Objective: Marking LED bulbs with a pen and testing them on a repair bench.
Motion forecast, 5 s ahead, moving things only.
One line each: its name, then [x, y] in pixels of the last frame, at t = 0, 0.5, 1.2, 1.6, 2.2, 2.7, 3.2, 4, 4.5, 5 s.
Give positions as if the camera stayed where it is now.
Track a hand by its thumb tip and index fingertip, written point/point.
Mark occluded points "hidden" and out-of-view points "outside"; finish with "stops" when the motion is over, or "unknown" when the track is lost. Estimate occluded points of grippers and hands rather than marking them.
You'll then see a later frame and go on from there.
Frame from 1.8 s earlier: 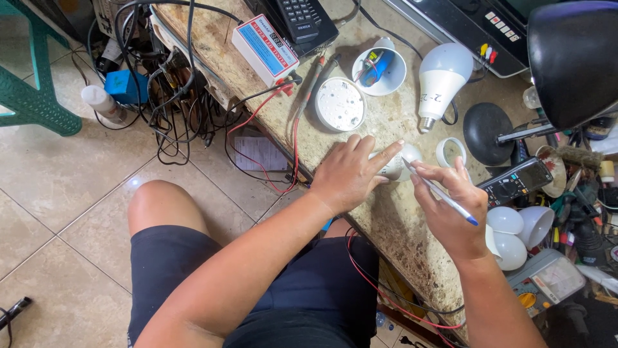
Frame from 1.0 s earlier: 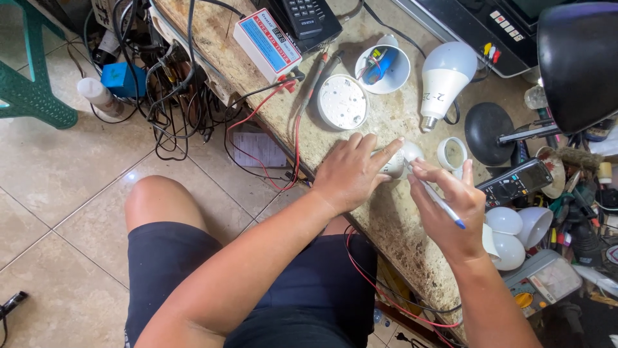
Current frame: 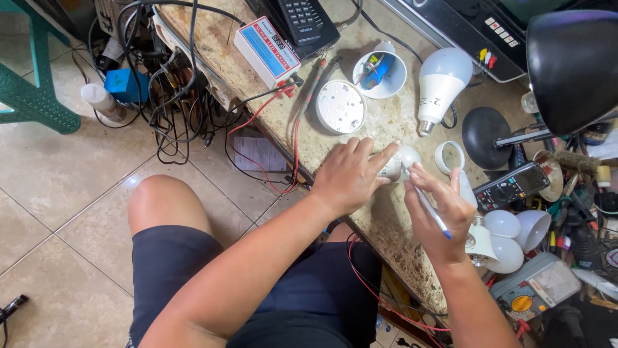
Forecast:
white pen with blue end: [428, 203] [418, 210] [425, 214] [431, 211] [422, 209] [429, 217] [427, 227] [416, 227] stops
small white LED bulb: [397, 163] [400, 164] [397, 164] [400, 165] [399, 175] stops
left hand: [388, 180]/[398, 140] [387, 182]/[399, 141] [387, 183]/[395, 144] [397, 181]/[398, 143] [393, 191]/[398, 153] [384, 197]/[398, 157] [383, 197]/[399, 157] [386, 196]/[397, 156] stops
right hand: [407, 185]/[407, 180] [406, 188]/[404, 185] [407, 193]/[409, 187] [409, 201]/[413, 190] [405, 199]/[411, 188] [409, 203]/[412, 195] [409, 207]/[408, 202] stops

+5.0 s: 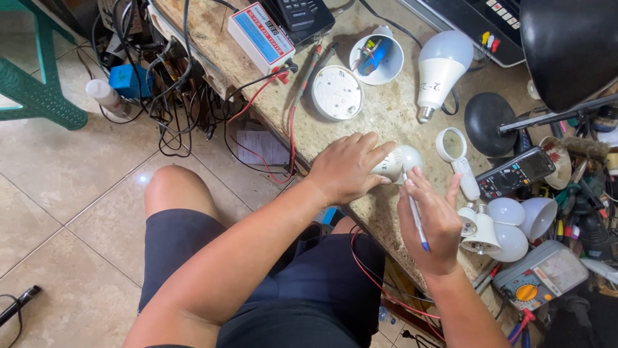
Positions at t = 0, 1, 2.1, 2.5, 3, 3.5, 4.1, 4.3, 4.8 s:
white pen with blue end: [415, 212] [416, 204] [424, 201] [419, 206] [417, 205] [425, 191] [420, 195] [418, 193] [431, 184]
small white LED bulb: [397, 162] [397, 159] [396, 158] [397, 157] [397, 155] stops
left hand: [386, 183]/[392, 143] [388, 177]/[391, 139] [392, 175]/[390, 139] [393, 177]/[388, 140] [391, 174]/[391, 135] [384, 173]/[391, 131] [387, 172]/[392, 130] stops
right hand: [402, 192]/[401, 187] [400, 179]/[398, 178] [404, 179]/[403, 177] [404, 186]/[402, 183] [402, 181]/[402, 180] [403, 170]/[404, 171] [402, 172]/[402, 172] [399, 168]/[400, 169] [407, 168]/[409, 169]

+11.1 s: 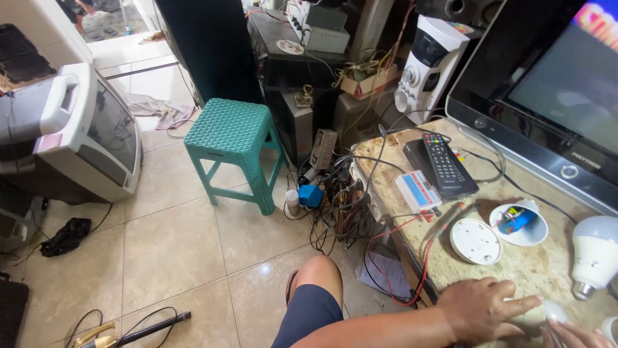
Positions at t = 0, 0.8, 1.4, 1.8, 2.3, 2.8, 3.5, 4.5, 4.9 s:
white pen with blue end: [555, 337] outside outside outside outside outside outside outside outside
left hand: [520, 336]/[541, 299] [524, 336]/[538, 299] [525, 331]/[536, 293] [524, 329]/[536, 294] [523, 327]/[536, 293] [524, 319]/[528, 287] [518, 324]/[535, 290] [522, 326]/[535, 290] [526, 331]/[536, 294]
right hand: [549, 327]/[556, 322] [546, 343]/[548, 329] [548, 339]/[548, 327] [553, 337]/[550, 326] [556, 334]/[549, 322] [547, 321]/[545, 310] [551, 328]/[548, 317] [550, 329]/[544, 313] [571, 333]/[560, 322]

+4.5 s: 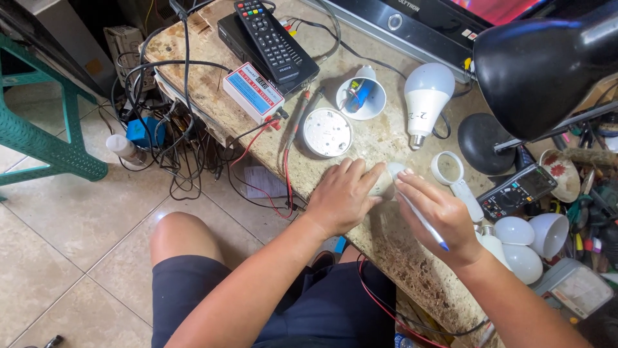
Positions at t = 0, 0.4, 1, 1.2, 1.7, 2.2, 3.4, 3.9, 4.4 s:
white pen with blue end: [421, 217] [453, 201] [436, 221] [436, 218] [436, 217] [424, 219] [412, 194] [423, 214] [437, 200]
right hand: [399, 198]/[394, 186] [414, 196]/[405, 189] [405, 206]/[399, 194] [406, 203]/[401, 193] [405, 201]/[400, 193] [399, 198]/[395, 186] [403, 189]/[399, 174] [402, 194]/[400, 183] [408, 191]/[402, 185]

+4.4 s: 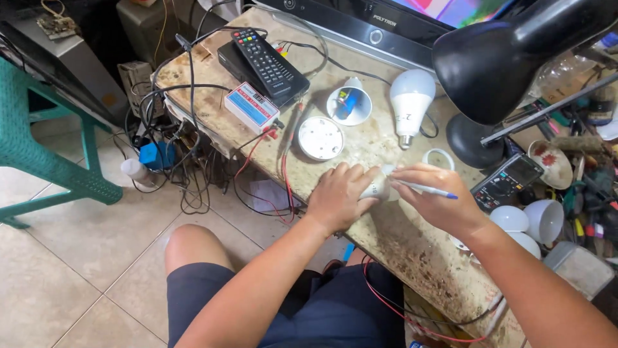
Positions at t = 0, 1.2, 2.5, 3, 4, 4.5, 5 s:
white pen with blue end: [423, 189] [430, 202] [429, 208] [428, 204] [414, 206] [418, 205] [410, 210]

